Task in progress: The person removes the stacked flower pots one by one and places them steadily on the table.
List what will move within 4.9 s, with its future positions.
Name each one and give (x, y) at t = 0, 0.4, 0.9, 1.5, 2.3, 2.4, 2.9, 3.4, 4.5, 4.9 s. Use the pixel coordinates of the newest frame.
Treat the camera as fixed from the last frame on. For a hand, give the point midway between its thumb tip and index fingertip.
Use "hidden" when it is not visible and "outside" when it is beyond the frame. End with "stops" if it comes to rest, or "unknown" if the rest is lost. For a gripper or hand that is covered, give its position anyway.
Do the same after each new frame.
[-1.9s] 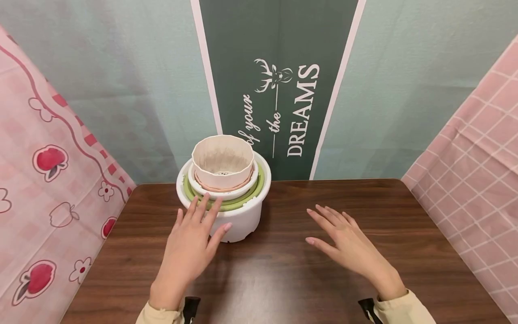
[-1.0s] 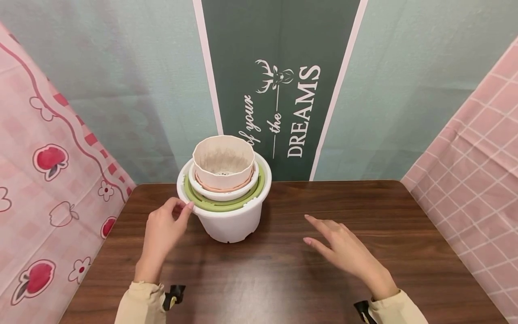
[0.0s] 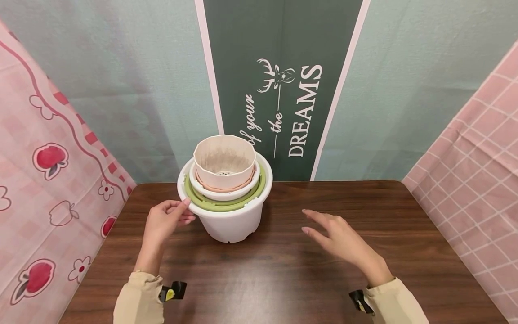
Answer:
right hand: (309, 222) (304, 215) (300, 205) (291, 189) (279, 172) (278, 171) (270, 167) (261, 162) (256, 165) (257, 166)

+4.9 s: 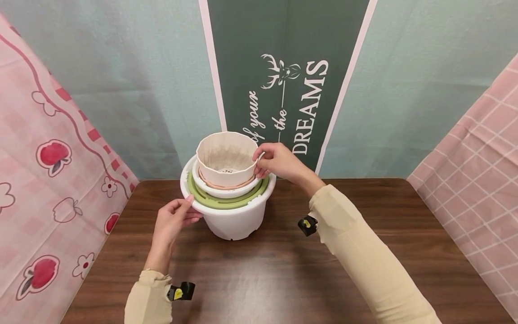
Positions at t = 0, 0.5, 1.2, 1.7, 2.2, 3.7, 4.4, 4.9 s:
cream ribbed flower pot: (227, 159) (228, 159) (228, 158) (229, 155) (231, 150) (248, 137) (272, 135) (293, 135)
right hand: (261, 163) (259, 162) (258, 161) (260, 157) (261, 152) (279, 137) (303, 135) (323, 136)

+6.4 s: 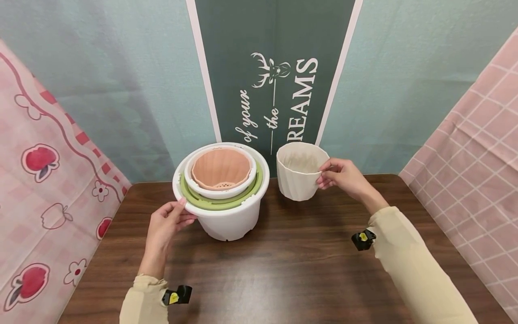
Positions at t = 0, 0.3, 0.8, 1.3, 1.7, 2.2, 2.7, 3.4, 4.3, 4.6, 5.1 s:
cream ribbed flower pot: (301, 170) (299, 180) (295, 186) (291, 185) (289, 182) (287, 180) stops
right hand: (326, 175) (323, 186) (318, 194) (313, 195) (309, 193) (305, 190) (304, 188) (304, 188) (304, 189) (305, 187) (304, 184)

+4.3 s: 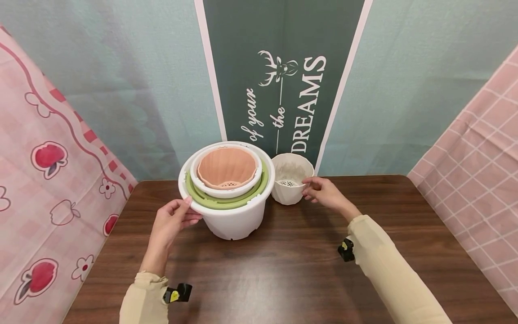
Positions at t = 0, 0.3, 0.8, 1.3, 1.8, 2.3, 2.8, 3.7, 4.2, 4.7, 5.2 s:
right hand: (310, 189) (311, 187) (310, 184) (308, 181) (300, 176) (296, 173) (290, 171) (278, 169) (270, 169) (262, 171) (260, 172)

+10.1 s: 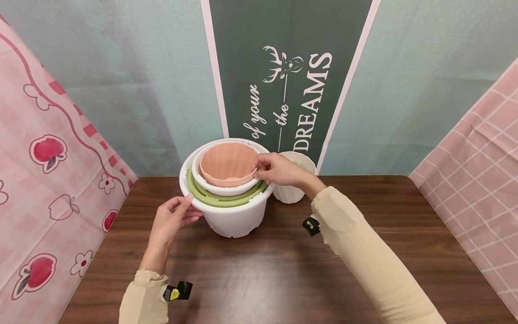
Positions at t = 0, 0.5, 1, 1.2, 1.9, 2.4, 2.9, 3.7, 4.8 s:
peach ribbed flower pot: (229, 165) (229, 164) (229, 164) (229, 164) (229, 164) (229, 162) (230, 161) (230, 158) (230, 153)
right hand: (259, 175) (259, 175) (259, 175) (259, 175) (259, 174) (258, 172) (259, 170) (260, 166) (261, 160)

